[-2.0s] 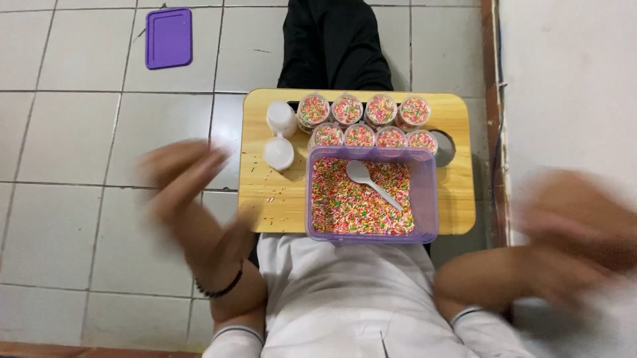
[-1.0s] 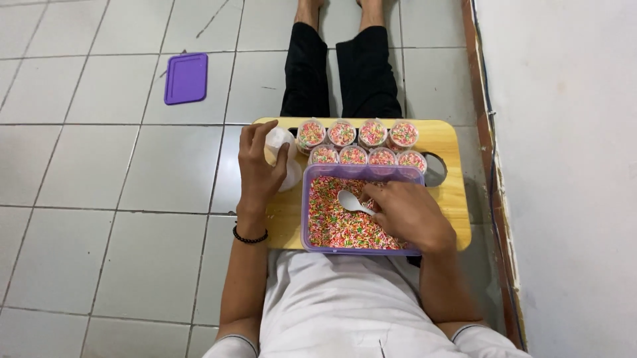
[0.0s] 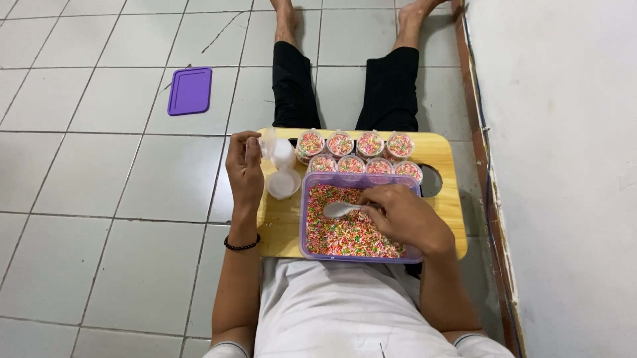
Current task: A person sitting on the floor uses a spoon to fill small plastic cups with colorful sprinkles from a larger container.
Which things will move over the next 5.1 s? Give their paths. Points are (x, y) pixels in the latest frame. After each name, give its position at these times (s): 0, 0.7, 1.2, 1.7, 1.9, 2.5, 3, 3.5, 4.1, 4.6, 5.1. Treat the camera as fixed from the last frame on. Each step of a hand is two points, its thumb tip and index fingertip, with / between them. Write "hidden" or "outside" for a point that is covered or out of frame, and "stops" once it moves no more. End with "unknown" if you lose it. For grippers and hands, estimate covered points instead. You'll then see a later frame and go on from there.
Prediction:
white plastic spoon: (355, 208) (362, 210) (366, 198) (369, 202) (369, 205) (367, 201) (367, 198) (397, 189) (353, 209) (382, 186) (388, 194)
small clear plastic cup with hinged lid: (261, 146) (263, 167) (271, 162) (279, 174) (278, 171) (287, 176) (338, 197) (341, 205) (331, 197) (326, 197) (337, 204)
left hand: (249, 138)/(259, 133) (258, 139)/(266, 148) (256, 142)/(249, 135) (269, 149)/(270, 148) (271, 150)/(268, 148) (310, 182)/(298, 142) (359, 211)/(351, 174) (360, 216)/(351, 183) (351, 207)/(341, 171) (353, 205)/(336, 172) (357, 214)/(348, 182)
right hand: (363, 209)/(357, 200) (366, 208)/(367, 203) (369, 186)/(367, 190) (372, 186)/(367, 191) (371, 188)/(366, 192) (374, 185)/(371, 179) (373, 186)/(370, 182) (428, 173)/(435, 169) (362, 196)/(356, 197) (421, 170)/(415, 167) (437, 187)/(431, 180)

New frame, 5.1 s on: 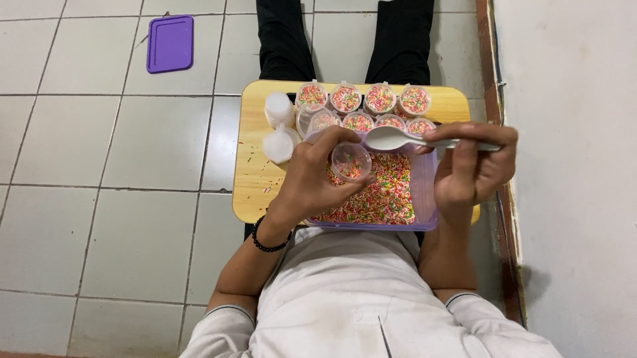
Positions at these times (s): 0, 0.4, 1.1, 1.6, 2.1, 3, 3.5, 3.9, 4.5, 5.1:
white plastic spoon: (426, 142) (374, 167) (411, 147) (376, 165) (412, 136) (378, 163) (410, 135) (407, 145) (381, 150) (408, 141)
small clear plastic cup with hinged lid: (350, 162) (349, 159) (351, 162) (349, 160) (347, 157) (347, 159) (338, 152) (351, 161) (344, 155) (349, 161)
left hand: (370, 175)/(360, 138) (373, 175)/(359, 135) (371, 175)/(360, 139) (372, 174)/(361, 138) (370, 171)/(357, 133) (370, 170)/(360, 132) (366, 163)/(348, 122) (371, 175)/(360, 137) stops
right hand: (467, 140)/(460, 133) (373, 170)/(362, 163) (448, 142)/(444, 138) (371, 165)/(363, 157) (429, 124)/(431, 121) (372, 160)/(360, 156) (433, 126)/(429, 120) (443, 148)/(442, 143) (382, 146)/(373, 144) (433, 140)/(432, 133)

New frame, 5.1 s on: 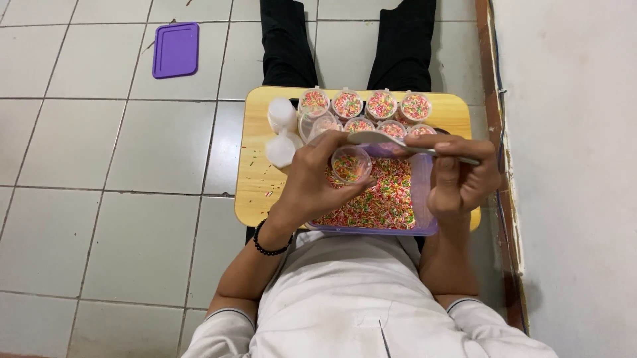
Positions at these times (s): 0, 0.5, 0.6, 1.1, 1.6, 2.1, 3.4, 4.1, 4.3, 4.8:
white plastic spoon: (408, 146) (378, 165) (379, 164) (422, 141) (380, 160) (407, 142) (408, 142) (398, 146) (377, 165) (406, 140)
right hand: (433, 145)/(432, 138) (370, 166)/(361, 166) (378, 156)/(369, 154) (460, 144)/(453, 137) (382, 149)/(374, 150) (432, 130)/(422, 129) (433, 130)/(422, 129) (413, 139)/(405, 137) (371, 168)/(363, 167) (429, 128)/(424, 124)

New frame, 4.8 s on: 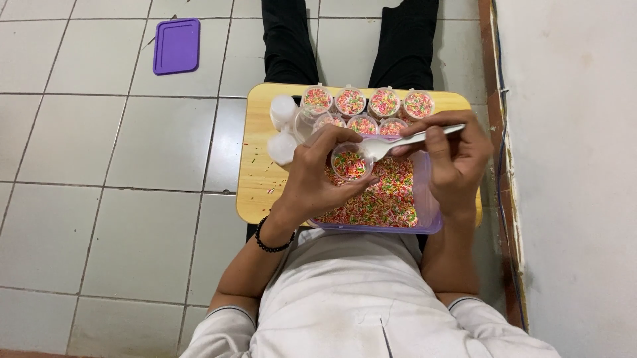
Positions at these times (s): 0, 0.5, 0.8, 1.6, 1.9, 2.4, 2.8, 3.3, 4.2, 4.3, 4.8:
white plastic spoon: (409, 139) (418, 147) (391, 147) (415, 136) (429, 141) (378, 155) (385, 168) (429, 140) (383, 165) (391, 157) (429, 135)
right hand: (432, 128)/(427, 124) (455, 145)/(450, 141) (402, 138)/(390, 138) (450, 125)/(443, 121) (475, 141)/(466, 133) (386, 141)/(377, 142) (383, 156)/(372, 157) (471, 132)/(464, 127) (385, 154)/(372, 146) (397, 146)/(384, 133) (476, 132)/(469, 119)

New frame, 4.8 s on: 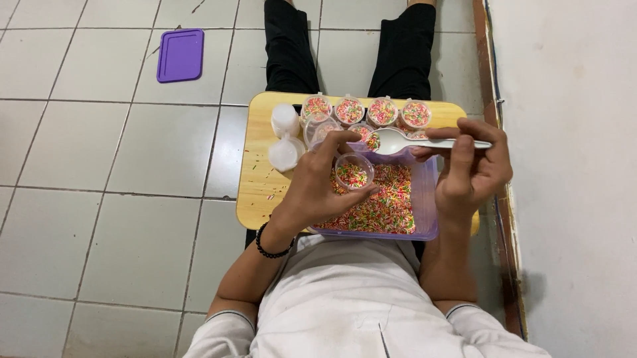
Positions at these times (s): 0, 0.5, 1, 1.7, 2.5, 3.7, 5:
white plastic spoon: (426, 142) (398, 149) (385, 162) (417, 149) (395, 158) (378, 173) (414, 145)
left hand: (375, 189)/(362, 137) (375, 189)/(365, 139) (374, 186)/(363, 140) (374, 187)/(361, 144) (376, 184)/(362, 142) (370, 175)/(361, 132) (373, 180)/(359, 123)
right hand: (471, 139)/(465, 127) (419, 139)/(409, 141) (389, 155)/(378, 148) (466, 154)/(455, 146) (415, 141)/(403, 143) (380, 158)/(367, 160) (455, 145)/(443, 140)

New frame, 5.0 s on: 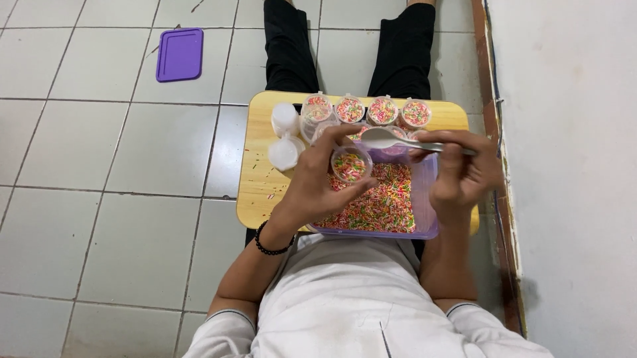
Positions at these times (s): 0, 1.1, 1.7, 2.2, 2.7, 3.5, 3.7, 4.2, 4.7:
white plastic spoon: (415, 143) (422, 141) (398, 147) (389, 162) (428, 148) (389, 153) (379, 172) (392, 165) (437, 145)
left hand: (374, 178)/(360, 122) (377, 182)/(364, 129) (375, 180)/(362, 125) (376, 180)/(363, 128) (375, 183)/(364, 131) (376, 184)/(371, 134) (374, 183)/(368, 132) (374, 182)/(366, 131) (378, 184)/(364, 136)
right hand: (456, 144)/(444, 139) (475, 137)/(464, 128) (419, 137)/(407, 138) (401, 146)/(389, 143) (479, 139)/(464, 133) (401, 146)/(392, 145) (383, 160)/(376, 161) (405, 144)/(394, 146) (490, 140)/(469, 140)

